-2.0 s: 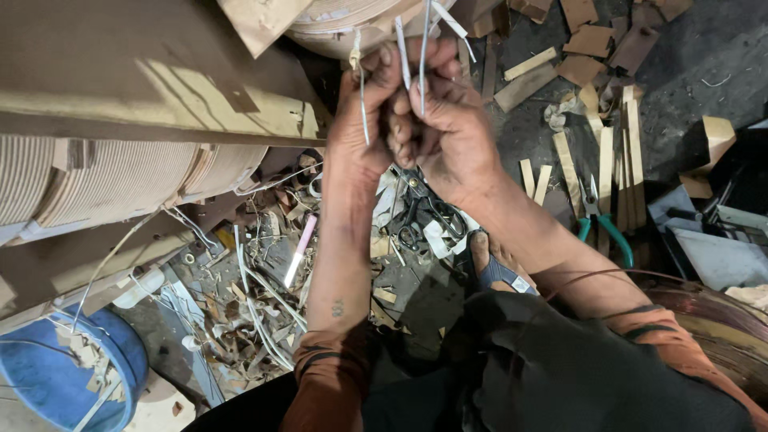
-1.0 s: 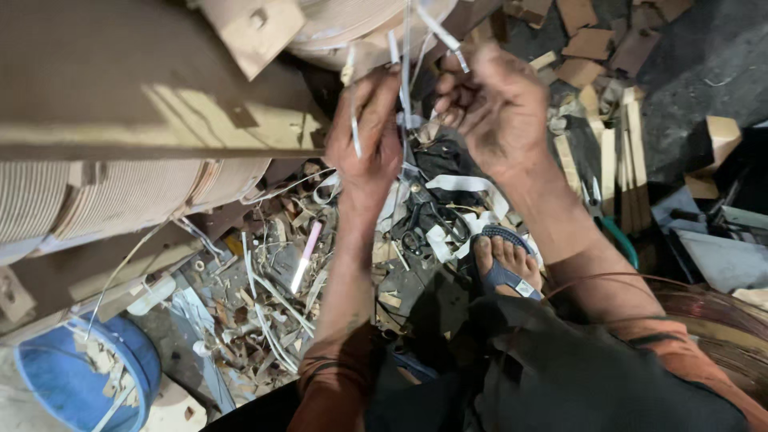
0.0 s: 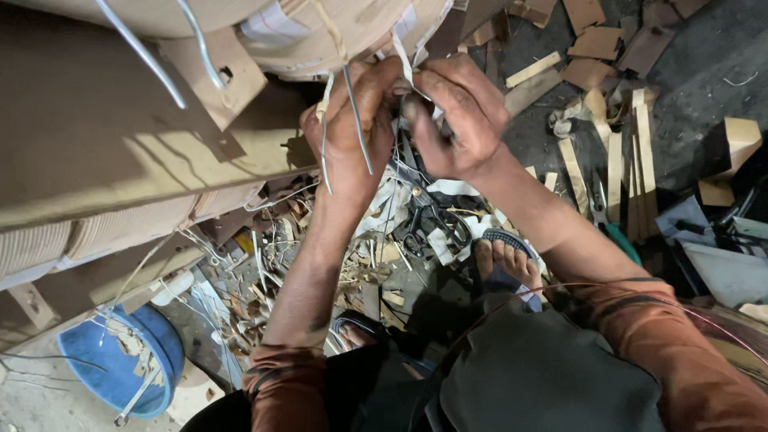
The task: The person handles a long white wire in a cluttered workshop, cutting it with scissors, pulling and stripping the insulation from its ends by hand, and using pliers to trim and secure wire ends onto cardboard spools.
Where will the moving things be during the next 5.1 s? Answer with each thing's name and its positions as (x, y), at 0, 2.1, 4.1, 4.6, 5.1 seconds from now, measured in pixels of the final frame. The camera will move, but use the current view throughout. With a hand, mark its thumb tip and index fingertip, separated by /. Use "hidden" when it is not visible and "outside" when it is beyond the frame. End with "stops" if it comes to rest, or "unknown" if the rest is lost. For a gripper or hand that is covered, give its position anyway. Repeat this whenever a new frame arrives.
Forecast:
green-handled pliers: (606, 222) (606, 222) (606, 222) (606, 222) (593, 202)
left hand: (384, 85)/(397, 64) (488, 129)/(487, 121) (241, 328)/(234, 321) (308, 339)/(312, 333) (358, 373)/(369, 365)
right hand: (415, 96)/(423, 75) (429, 250)/(418, 235) (429, 241)/(416, 229) (484, 268)/(482, 254) (607, 225)/(665, 196)

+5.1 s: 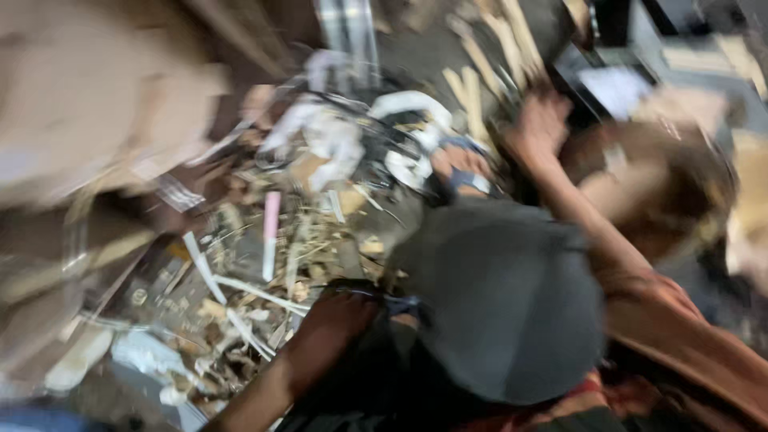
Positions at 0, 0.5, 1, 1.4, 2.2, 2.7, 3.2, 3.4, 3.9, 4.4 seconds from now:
green-handled pliers: (515, 85) (495, 41) (406, 2) outside (403, 5) outside outside outside outside outside
left hand: (367, 325)/(374, 315) (334, 79)/(349, 9) outside (351, 9)/outside outside outside outside outside outside outside
right hand: (510, 128)/(540, 87) (484, 48)/(459, 43) (430, 40)/(408, 14) outside (415, 53)/(384, 38) outside outside (401, 41)/(399, 34) (454, 4)/outside outside

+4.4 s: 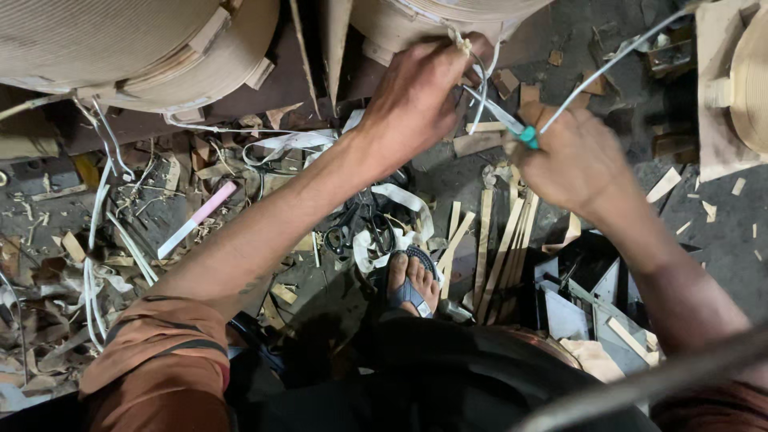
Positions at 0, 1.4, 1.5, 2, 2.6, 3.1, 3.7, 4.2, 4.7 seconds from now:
green-handled pliers: (518, 130) (475, 113) (461, 115) (521, 136) (506, 139) (512, 132) (473, 130) (519, 122) (456, 121)
white-sleeved wire lead: (493, 60) (500, 53) (495, 53) (501, 55) (499, 54) (501, 56) (499, 56) (507, 50) (500, 47)
left hand: (452, 87)/(491, 40) (454, 95)/(486, 56) (458, 86)/(477, 41) (447, 82)/(492, 45) (453, 88)/(491, 50) (453, 85)/(485, 51) (461, 93)/(486, 63) (457, 85)/(489, 56) (447, 83)/(483, 42)
right hand: (512, 144)/(519, 133) (442, 143)/(446, 108) (425, 134)/(449, 82) (498, 154)/(508, 140) (489, 147)/(516, 128) (490, 139)/(515, 147) (449, 139)/(441, 135) (489, 141)/(510, 124) (416, 141)/(417, 127)

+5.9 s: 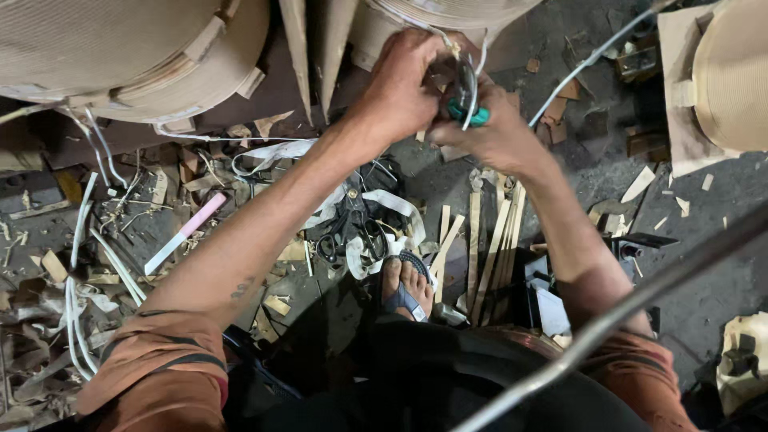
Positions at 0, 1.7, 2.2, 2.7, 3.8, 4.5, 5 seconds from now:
green-handled pliers: (466, 108) (478, 147) (483, 149) (488, 152) (445, 206) (443, 196) (443, 196)
right hand: (431, 134)/(441, 97) (489, 125)/(500, 108) unknown

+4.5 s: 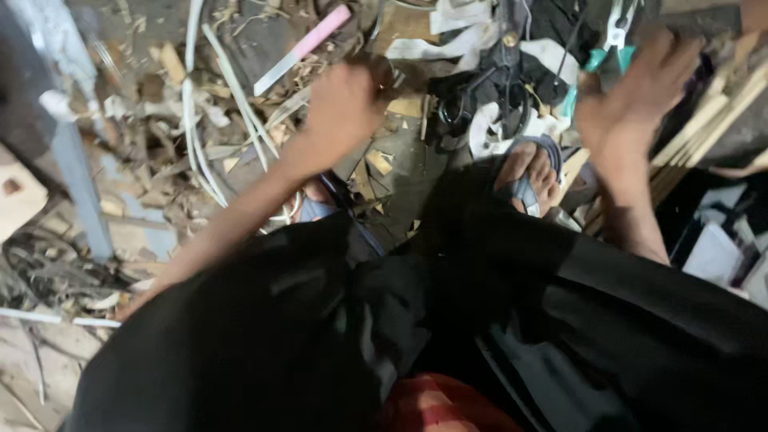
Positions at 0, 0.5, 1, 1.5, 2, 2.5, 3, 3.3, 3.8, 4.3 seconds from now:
right hand: (591, 92)/(621, 53) (425, 139)/(420, 120) outside unknown

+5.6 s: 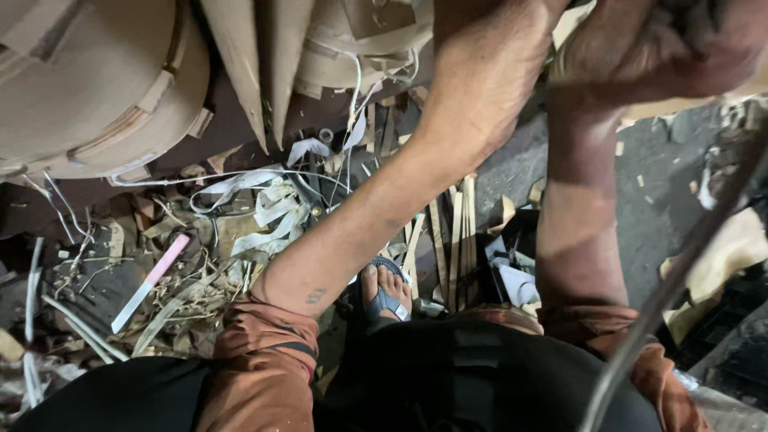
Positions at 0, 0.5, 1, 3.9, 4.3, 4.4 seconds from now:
left hand: (532, 37)/(537, 33) (473, 62)/(478, 64) outside unknown

